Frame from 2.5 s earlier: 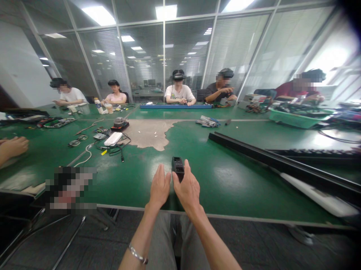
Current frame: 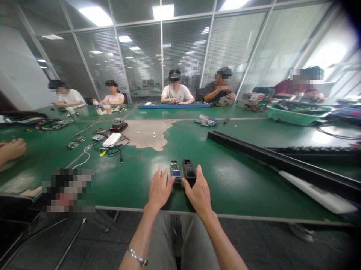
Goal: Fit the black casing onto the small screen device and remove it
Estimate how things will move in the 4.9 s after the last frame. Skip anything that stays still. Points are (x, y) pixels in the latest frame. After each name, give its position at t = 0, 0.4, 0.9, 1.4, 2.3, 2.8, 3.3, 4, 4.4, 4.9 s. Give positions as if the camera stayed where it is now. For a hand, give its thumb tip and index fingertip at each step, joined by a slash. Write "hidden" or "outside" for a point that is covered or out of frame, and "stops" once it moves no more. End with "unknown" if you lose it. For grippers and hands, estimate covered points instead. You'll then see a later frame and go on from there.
black plastic casing: (190, 171) (190, 171) (177, 166) (176, 169) (175, 171) (184, 160) (188, 170) (188, 171) (190, 168) (176, 166)
left hand: (174, 178)/(168, 169) (170, 176)/(166, 167) (168, 174)/(164, 166) (168, 175)/(163, 165) (167, 175)/(162, 165) (169, 175)/(163, 166) (173, 178)/(167, 169) (173, 177)/(166, 168) (169, 175)/(163, 166) (169, 174)/(162, 165)
right hand: (186, 178)/(200, 166) (187, 177)/(199, 164) (174, 171)/(187, 157) (174, 174)/(185, 160) (172, 176)/(183, 163) (181, 166)/(196, 154) (186, 175)/(197, 163) (185, 178)/(197, 165) (187, 173)/(201, 161) (174, 171)/(185, 158)

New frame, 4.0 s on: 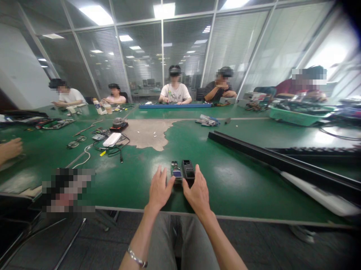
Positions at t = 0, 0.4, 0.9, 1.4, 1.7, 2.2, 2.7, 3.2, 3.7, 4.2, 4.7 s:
black plastic casing: (188, 171) (191, 169) (177, 167) (176, 171) (176, 171) (176, 172) (186, 159) (188, 171) stops
right hand: (186, 179)/(198, 165) (188, 173)/(202, 162) (175, 172)/(186, 158) (174, 177)/(185, 163) (174, 179)/(185, 166) (172, 177)/(183, 164) (182, 165)/(198, 152) (186, 176)/(196, 163) (187, 179)/(196, 165) (187, 178)/(196, 165) (188, 175)/(199, 163)

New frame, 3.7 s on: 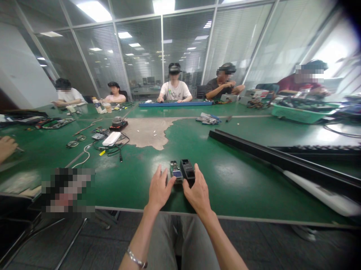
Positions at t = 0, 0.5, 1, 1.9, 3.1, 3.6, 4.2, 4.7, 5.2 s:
black plastic casing: (188, 171) (188, 171) (190, 170) (175, 169) (175, 168) (190, 169) (188, 171) stops
left hand: (175, 178)/(168, 170) (173, 177)/(168, 170) (169, 175)/(162, 165) (166, 174)/(159, 165) (166, 174)/(159, 165) (167, 174)/(161, 165) (168, 174)/(161, 165) (170, 175)/(163, 166) (166, 173)/(162, 165)
right hand: (187, 179)/(196, 164) (186, 178)/(196, 164) (187, 175)/(199, 162) (172, 176)/(183, 161) (172, 173)/(184, 160) (187, 172)/(201, 161) (186, 178)/(198, 165) (186, 177)/(197, 165) (188, 175)/(203, 163)

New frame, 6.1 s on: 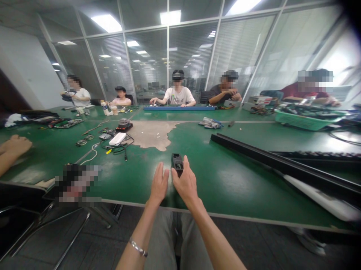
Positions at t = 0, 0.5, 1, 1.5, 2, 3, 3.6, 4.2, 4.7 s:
black plastic casing: (178, 165) (177, 166) (178, 170) (178, 171) (179, 171) (193, 172) (192, 172) (191, 165) (179, 166)
left hand: (167, 171)/(163, 163) (170, 172)/(167, 164) (171, 173)/(167, 164) (173, 174)/(171, 164) (172, 173)/(170, 165) (179, 180)/(174, 171) (179, 179)/(177, 174) (169, 172)/(164, 164) (169, 172)/(164, 164)
right hand: (175, 170)/(186, 156) (175, 172)/(185, 159) (175, 175)/(187, 163) (176, 175)/(188, 164) (176, 176)/(189, 164) (189, 177)/(205, 166) (190, 178)/(203, 167) (189, 170)/(206, 159) (176, 170)/(189, 157)

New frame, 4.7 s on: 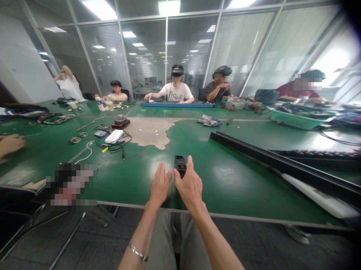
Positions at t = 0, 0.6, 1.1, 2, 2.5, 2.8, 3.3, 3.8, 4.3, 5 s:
black plastic casing: (180, 167) (180, 171) (180, 169) (196, 173) (196, 172) (197, 169) (180, 167) (180, 172) (180, 172) (193, 161)
left hand: (170, 172)/(165, 163) (170, 173)/(167, 164) (173, 173)/(170, 166) (179, 178)/(173, 170) (178, 178)/(175, 173) (176, 176)/(172, 170) (172, 173)/(167, 165) (173, 174)/(167, 165) (173, 173)/(170, 167) (178, 178)/(171, 167)
right hand: (178, 170)/(191, 157) (177, 178)/(189, 165) (177, 172)/(190, 159) (194, 178)/(208, 167) (193, 179)/(206, 168) (195, 173)/(210, 163) (178, 171)/(189, 158) (178, 178)/(188, 164) (178, 178)/(189, 165) (189, 168)/(205, 156)

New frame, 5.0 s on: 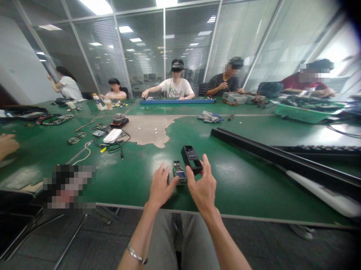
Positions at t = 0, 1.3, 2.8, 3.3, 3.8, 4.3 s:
black plastic casing: (192, 160) (196, 172) (179, 172) (179, 171) (195, 163) (196, 172)
left hand: (177, 178)/(170, 167) (179, 178)/(176, 172) (170, 172)/(166, 163) (171, 173)/(168, 165) (175, 176)/(170, 167) (178, 178)/(172, 169)
right hand: (188, 168)/(205, 155) (193, 179)/(206, 168) (177, 180)/(188, 167) (177, 177)/(188, 166) (192, 170)/(207, 158) (193, 178)/(207, 167)

